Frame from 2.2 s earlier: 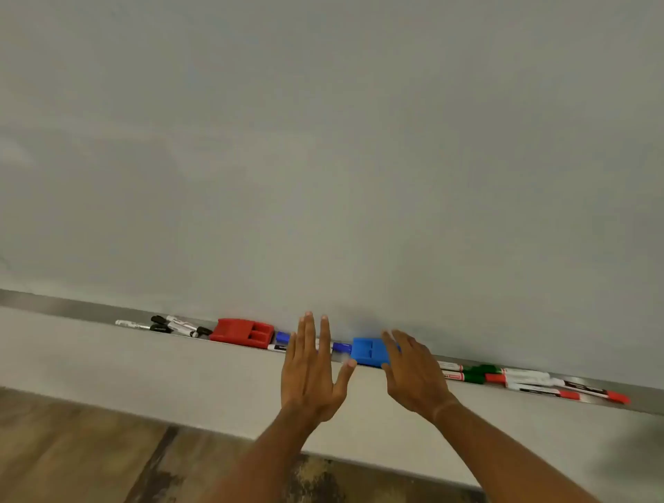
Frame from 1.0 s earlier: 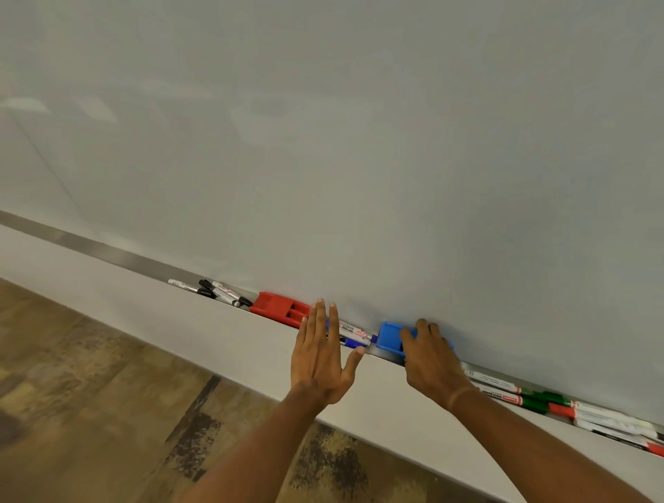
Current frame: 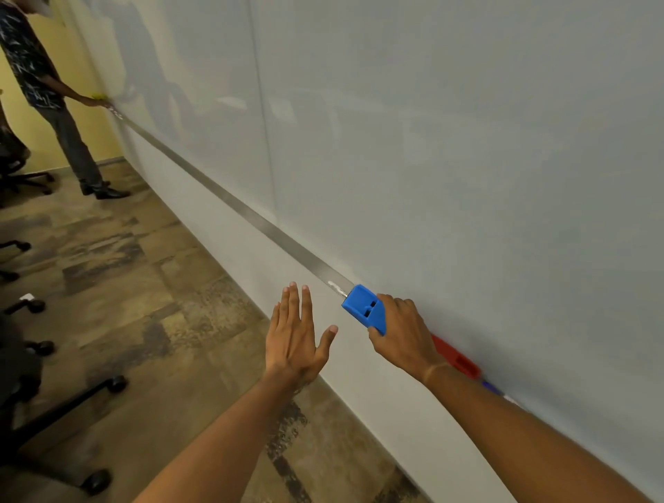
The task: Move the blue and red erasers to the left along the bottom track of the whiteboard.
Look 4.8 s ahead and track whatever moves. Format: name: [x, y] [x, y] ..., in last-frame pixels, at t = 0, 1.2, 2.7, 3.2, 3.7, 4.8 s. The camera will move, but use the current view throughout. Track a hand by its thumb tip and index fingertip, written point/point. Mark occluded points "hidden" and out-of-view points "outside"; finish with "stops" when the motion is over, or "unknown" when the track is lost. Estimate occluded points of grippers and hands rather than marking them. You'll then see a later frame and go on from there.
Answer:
blue eraser: [371, 311] [287, 238] stops
red eraser: [456, 359] [456, 359] [456, 359] [456, 359] [456, 359] [439, 354]
left hand: [334, 323]/[302, 284] [269, 245]/[249, 226] [264, 246]/[253, 225] [282, 250]/[277, 225] [314, 264]/[309, 231] [380, 318]/[368, 280]
right hand: [373, 325]/[379, 300] [280, 239]/[286, 231] [274, 247]/[287, 231] [291, 254]/[315, 233] [317, 269]/[346, 246] [429, 365]/[424, 351]

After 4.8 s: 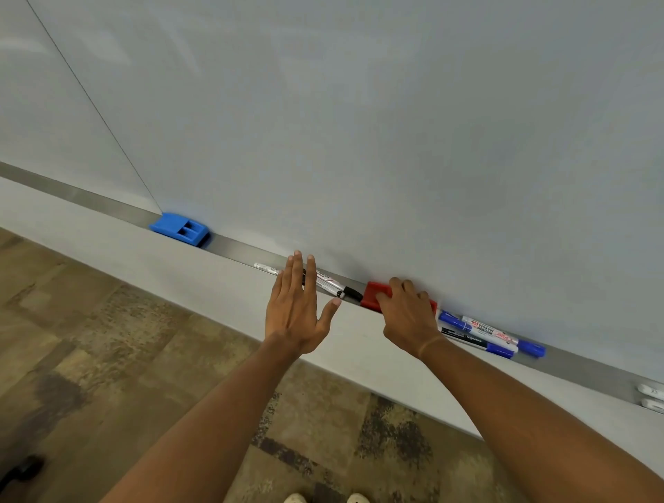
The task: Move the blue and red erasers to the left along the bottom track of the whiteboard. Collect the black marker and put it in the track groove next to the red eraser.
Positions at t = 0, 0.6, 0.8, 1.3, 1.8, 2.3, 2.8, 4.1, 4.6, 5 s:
red eraser: [397, 301] [375, 282] [357, 269] [284, 252] [225, 235] [219, 241] [215, 240] [223, 243] stops
black-capped white marker: [276, 272] [276, 272] [276, 272] [276, 272] hidden hidden hidden [273, 268] [279, 281] [280, 312]
left hand: [336, 295]/[307, 254] [331, 287]/[302, 248] [322, 285]/[293, 246] [257, 283]/[223, 250] [199, 271]/[167, 245] [203, 270]/[180, 245] [204, 269]/[179, 243] [264, 287]/[240, 258] [280, 267]/[266, 247] [303, 302]/[313, 293]
right hand: [396, 320]/[386, 307] [376, 309]/[370, 290] [362, 295]/[356, 275] [280, 274]/[282, 244] [215, 253]/[220, 230] [212, 253]/[214, 237] [209, 257]/[208, 238] [298, 278]/[302, 280] [309, 258]/[296, 260] [286, 279]/[267, 276]

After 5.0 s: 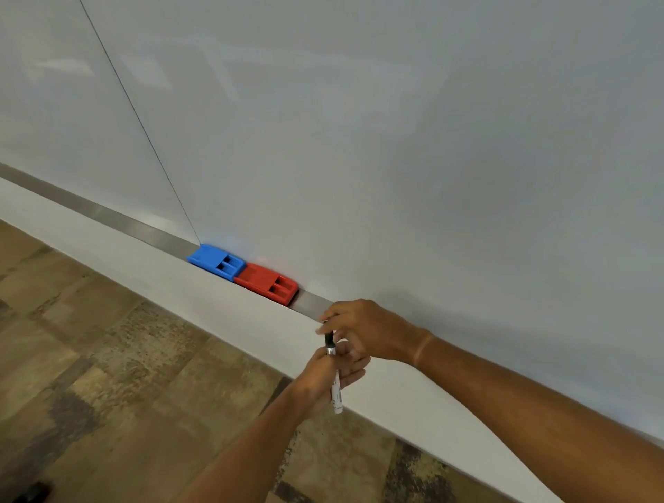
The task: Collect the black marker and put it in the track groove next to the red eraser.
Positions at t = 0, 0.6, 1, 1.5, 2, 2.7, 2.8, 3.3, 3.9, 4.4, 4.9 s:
black-capped white marker: [335, 375] [321, 368] [317, 364] [320, 354] [319, 353] [315, 352] [314, 351] [310, 342] [299, 352] [277, 341] [259, 358]
black-capped marker with black end: [367, 332] [365, 328] [363, 328] [343, 333] [331, 349] [328, 349] [327, 348] [321, 339] [313, 352] [289, 338] [269, 352]
black-capped marker with red print: [376, 328] [376, 328] [376, 328] [376, 328] [376, 328] [380, 339] [382, 337] [360, 326] [319, 347] [286, 330] [311, 316]
left hand: [355, 360]/[365, 350] [337, 351]/[346, 344] [335, 349]/[343, 340] [333, 332]/[342, 330] [334, 335]/[346, 328] [330, 334]/[341, 327] [329, 334]/[340, 327] [328, 324]/[333, 313] [322, 339]/[329, 324] [292, 325]/[301, 313] [275, 339]/[281, 328]
right hand: [340, 336]/[320, 331] [381, 339]/[383, 331] [381, 341]/[379, 333] [353, 350]/[358, 350] [364, 345]/[363, 346] [402, 349]/[407, 353] [402, 349]/[410, 355] [359, 313]/[356, 306] [305, 320]/[309, 318] [297, 342]/[298, 331] [323, 323]/[323, 318]

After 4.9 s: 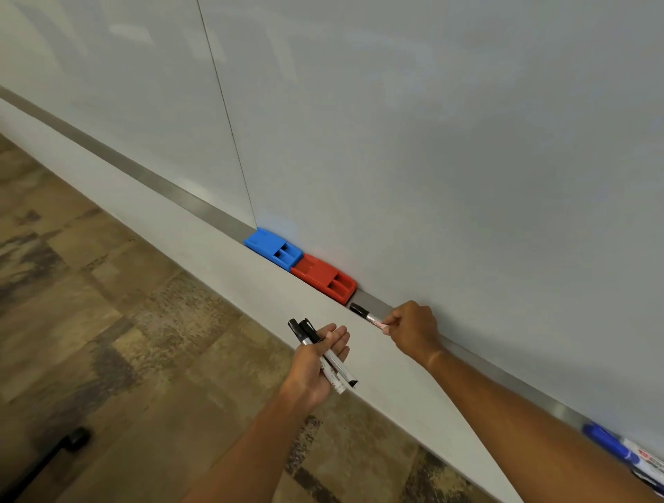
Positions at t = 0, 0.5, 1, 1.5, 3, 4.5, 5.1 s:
black-capped white marker: [316, 357] [324, 354] [332, 352] [334, 346] [333, 342] [384, 307] [386, 310]
black-capped marker with black end: [328, 353] [337, 350] [347, 347] [367, 321] [382, 316] stops
left hand: [334, 340]/[341, 329] [343, 337]/[350, 324] [353, 332]/[359, 321] [354, 330]/[359, 319] [345, 320]/[353, 317] [354, 348]/[328, 314] [359, 347]/[337, 307]
right hand: [385, 330]/[384, 324] [383, 325]/[382, 323] [351, 350]/[347, 341] [367, 326]/[367, 319] [342, 354]/[340, 343] [405, 327]/[396, 318] [397, 329]/[395, 317]

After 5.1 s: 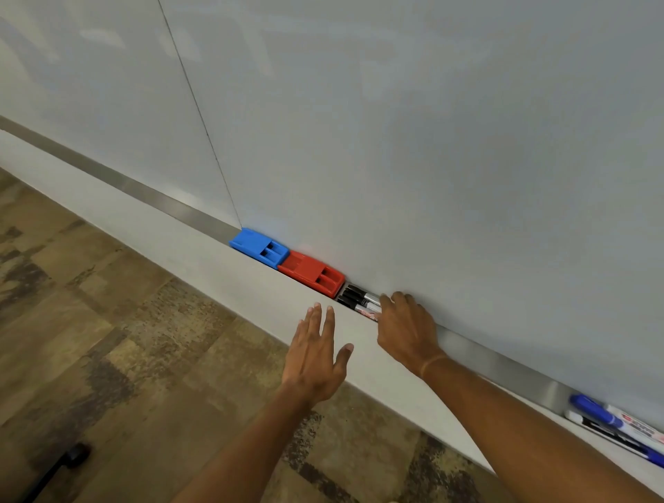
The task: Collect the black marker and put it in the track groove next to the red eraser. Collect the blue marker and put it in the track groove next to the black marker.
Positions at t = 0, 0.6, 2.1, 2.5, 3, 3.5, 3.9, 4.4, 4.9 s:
blue-capped marker with red print: [640, 426] [640, 426] [658, 439] [657, 440] [649, 469] [602, 497] [571, 470] [547, 459] [542, 449]
blue-capped white marker: [624, 427] [624, 427] [624, 427] [624, 427] [624, 427] [624, 427] [624, 427] [615, 424] [616, 411]
left hand: [351, 339]/[327, 301] [421, 365]/[401, 301] outside/[607, 408] outside/[593, 407] outside outside [637, 473]/[642, 463] [604, 457]/[610, 444] [592, 442]/[604, 434]
right hand: [388, 319]/[385, 308] [415, 361]/[451, 314] outside outside outside outside/[643, 454] outside [661, 451]/[653, 439] outside/[657, 439]

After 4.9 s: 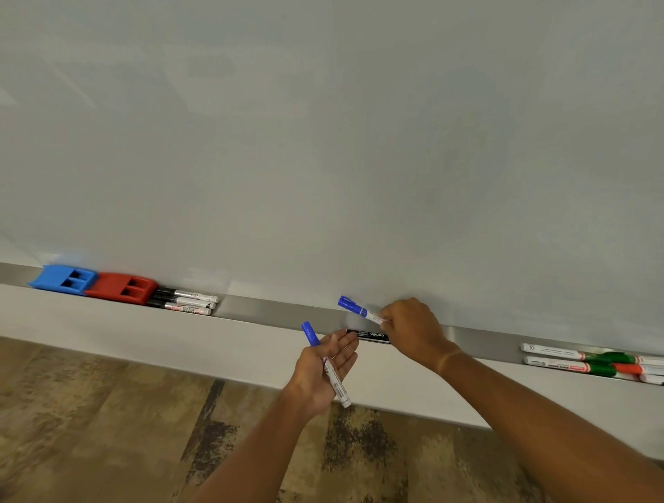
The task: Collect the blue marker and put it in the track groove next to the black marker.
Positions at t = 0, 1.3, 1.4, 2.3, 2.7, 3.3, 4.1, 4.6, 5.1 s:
blue-capped marker with red print: [326, 365] [312, 357] [311, 357] [328, 363] [338, 376] [294, 371] [205, 361] stops
blue-capped white marker: [370, 315] [321, 350] [320, 350] [344, 362] [355, 379] [294, 374] [158, 344] [155, 343] [164, 339]
blue-capped marker with black barrel: [376, 336] [376, 337] [375, 337] [359, 354] [360, 365] [305, 348] [232, 311] [237, 316] [223, 314]
left hand: [336, 343]/[349, 334] [320, 333]/[333, 324] [319, 332]/[332, 323] [347, 337]/[360, 333] [363, 354]/[370, 344] [301, 342]/[311, 331] [212, 340]/[220, 327] [202, 342]/[210, 327] [201, 338]/[213, 324]
right hand: [386, 321]/[384, 324] [398, 341]/[401, 345] [398, 343]/[401, 346] [361, 327]/[354, 316] [347, 324]/[338, 315] [311, 353]/[309, 348] [244, 317]/[246, 315] [249, 319]/[249, 315] [223, 325]/[225, 327]

